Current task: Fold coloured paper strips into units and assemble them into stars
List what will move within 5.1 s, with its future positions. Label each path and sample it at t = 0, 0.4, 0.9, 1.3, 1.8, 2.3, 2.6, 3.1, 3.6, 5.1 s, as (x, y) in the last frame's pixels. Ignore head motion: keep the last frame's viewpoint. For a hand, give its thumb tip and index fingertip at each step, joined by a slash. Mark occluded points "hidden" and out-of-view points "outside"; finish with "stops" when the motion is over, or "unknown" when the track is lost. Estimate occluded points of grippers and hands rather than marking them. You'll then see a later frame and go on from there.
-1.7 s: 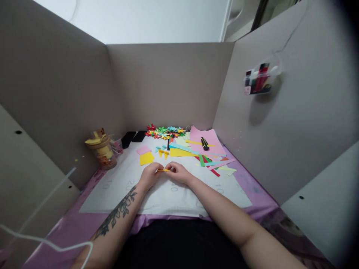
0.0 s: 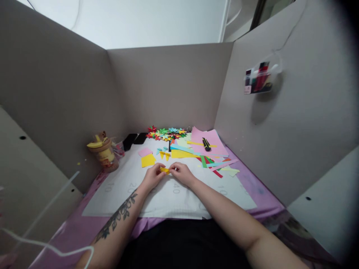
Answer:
yellow folded paper unit: (165, 170) (163, 171) (165, 172) (166, 170) (170, 183) (168, 185) (167, 182) (167, 176) (168, 172) (170, 168)
left hand: (165, 172)/(165, 168) (167, 171)/(166, 169) (164, 170)/(165, 168) (166, 171)/(165, 163) (166, 173)/(168, 175) (162, 173)/(165, 174) (166, 177)/(167, 180) (168, 178)/(167, 176) (164, 172)/(164, 171) (163, 173)/(165, 172)
right hand: (171, 170)/(169, 171) (171, 171)/(170, 171) (172, 170)/(174, 168) (171, 171)/(170, 168) (172, 173)/(171, 172) (172, 189)/(169, 184) (172, 182)/(171, 183) (172, 175)/(170, 176) (172, 170)/(169, 171) (173, 169)/(174, 162)

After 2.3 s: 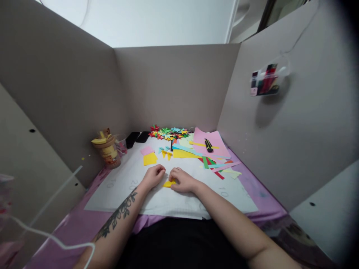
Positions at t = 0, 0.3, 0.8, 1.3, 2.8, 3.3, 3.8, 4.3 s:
yellow folded paper unit: (169, 184) (168, 181) (168, 175) (169, 170) (172, 167) (171, 169) (173, 166) (174, 167)
left hand: (164, 171)/(166, 173) (168, 176)/(168, 179) (169, 177)/(168, 174) (165, 171)/(166, 170) stops
right hand: (172, 188)/(170, 183) (174, 181)/(173, 181) (173, 174)/(172, 175) (173, 169)/(171, 170) (175, 168)/(176, 161) (174, 168)/(173, 165) (171, 170)/(173, 163) (172, 170)/(173, 169)

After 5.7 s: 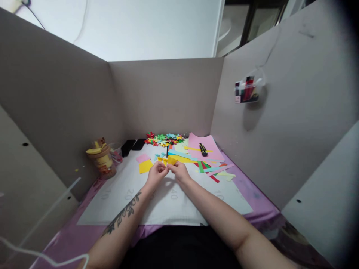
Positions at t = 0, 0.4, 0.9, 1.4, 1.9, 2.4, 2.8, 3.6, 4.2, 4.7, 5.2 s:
yellow folded paper unit: (171, 161) (168, 166) (164, 171) (164, 172) (162, 170) (165, 172) (165, 170) (167, 166) (167, 166) (166, 165) (165, 171)
left hand: (170, 171)/(165, 169) (168, 171)/(166, 168) (167, 172)/(164, 169) (162, 168)/(159, 167) (164, 171)/(161, 167) stops
right hand: (167, 164)/(170, 168) (167, 171)/(167, 173) (168, 171)/(170, 173) (170, 169)/(170, 172) (170, 168)/(173, 171) (170, 168)/(171, 166) (170, 171)/(167, 169) (171, 168)/(169, 167) (169, 168)/(169, 168) (169, 166)/(171, 165) (168, 170)/(171, 168)

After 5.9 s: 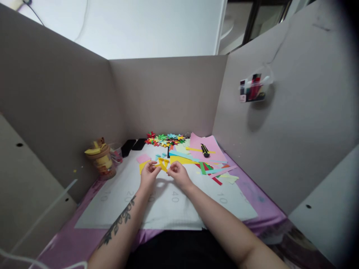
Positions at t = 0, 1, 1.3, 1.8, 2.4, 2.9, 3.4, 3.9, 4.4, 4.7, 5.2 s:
yellow folded paper unit: (163, 168) (168, 171) (170, 170) (169, 170) (168, 172) (168, 173) (168, 175) (169, 173) stops
left hand: (161, 167)/(157, 163) (164, 171)/(165, 167) (165, 171)/(165, 171) (164, 170)/(165, 169) (166, 170)/(168, 170) (167, 173)/(168, 173) stops
right hand: (168, 171)/(172, 168) (172, 169)/(168, 167) (173, 163)/(171, 169) (170, 167)/(170, 169) (169, 170)/(168, 171) stops

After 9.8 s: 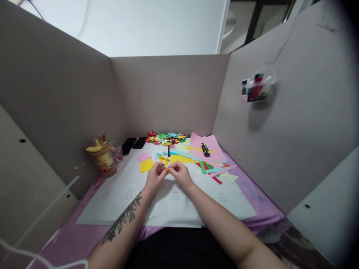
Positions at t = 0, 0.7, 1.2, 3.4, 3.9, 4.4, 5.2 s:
yellow folded paper unit: (167, 169) (168, 172) (168, 173) (171, 150) stops
yellow paper square: (146, 166) (146, 166) (146, 166) (146, 166) (143, 164) (152, 169) (157, 174)
right hand: (170, 168)/(171, 169) (171, 168)/(174, 167) (170, 171)/(171, 166) (174, 153)/(173, 150) (144, 170)/(145, 167) (153, 183)/(151, 180) (164, 176)/(160, 172)

